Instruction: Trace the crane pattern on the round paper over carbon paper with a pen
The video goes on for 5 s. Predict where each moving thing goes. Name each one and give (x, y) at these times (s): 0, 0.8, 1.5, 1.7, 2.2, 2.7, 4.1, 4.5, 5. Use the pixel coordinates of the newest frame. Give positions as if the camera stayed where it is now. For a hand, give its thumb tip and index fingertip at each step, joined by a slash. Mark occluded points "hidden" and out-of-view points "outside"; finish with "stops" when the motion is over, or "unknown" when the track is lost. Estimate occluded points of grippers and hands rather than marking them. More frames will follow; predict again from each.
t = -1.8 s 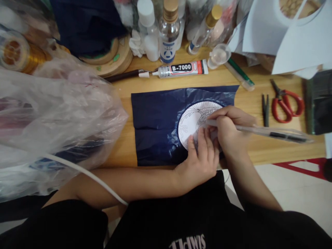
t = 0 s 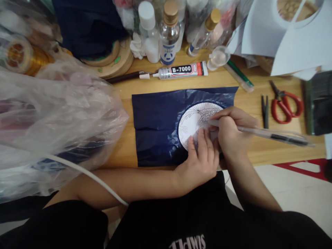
clear plastic pen: (255, 131) (258, 130) (256, 131) (257, 131) (258, 129) (259, 130) (263, 132) (258, 131) (260, 130)

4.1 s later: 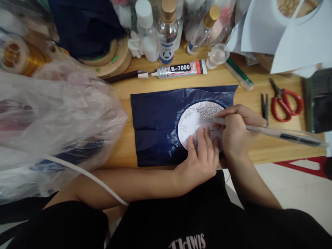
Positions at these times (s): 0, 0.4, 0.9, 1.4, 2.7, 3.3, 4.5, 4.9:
clear plastic pen: (264, 131) (258, 129) (260, 128) (262, 129) (252, 130) (252, 130) (254, 129) (255, 129)
right hand: (225, 118)/(215, 118) (222, 117)/(212, 117) (224, 117)/(213, 118) (224, 118)/(215, 118) (214, 121)/(205, 123) (215, 121)/(205, 124) (217, 121)/(207, 123) (218, 122)/(208, 124)

